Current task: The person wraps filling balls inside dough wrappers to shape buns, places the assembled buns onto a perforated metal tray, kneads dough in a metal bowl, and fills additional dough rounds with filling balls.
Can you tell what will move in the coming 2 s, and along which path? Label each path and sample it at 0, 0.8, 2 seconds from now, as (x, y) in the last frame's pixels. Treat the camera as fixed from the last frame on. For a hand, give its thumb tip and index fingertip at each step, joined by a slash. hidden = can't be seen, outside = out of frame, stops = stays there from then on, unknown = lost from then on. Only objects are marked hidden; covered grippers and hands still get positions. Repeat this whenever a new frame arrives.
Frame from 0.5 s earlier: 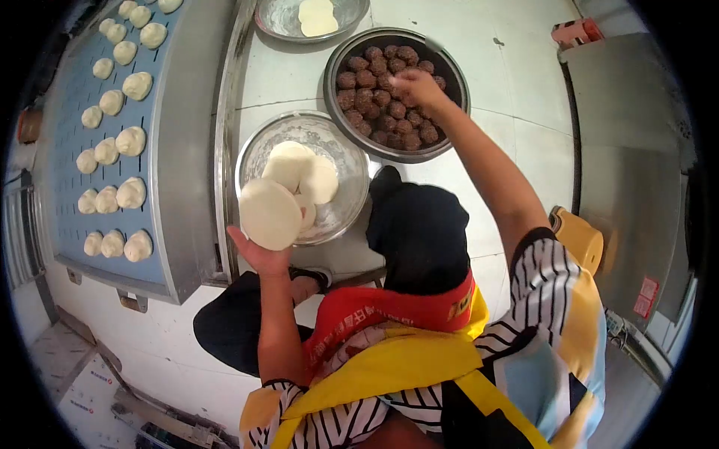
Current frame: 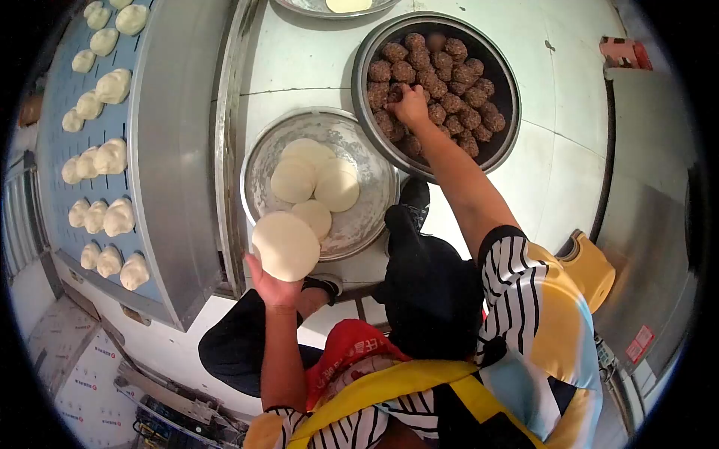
round white dough wrapper: (285, 246) (265, 346) (288, 407)
brown filling ball: (397, 94) (258, 373) (278, 404)
left hand: (244, 254)/(269, 228) (208, 347)/(245, 312) (281, 421)/(262, 386)
right hand: (386, 105)/(401, 88) (290, 378)/(244, 371) (275, 399)/(276, 395)

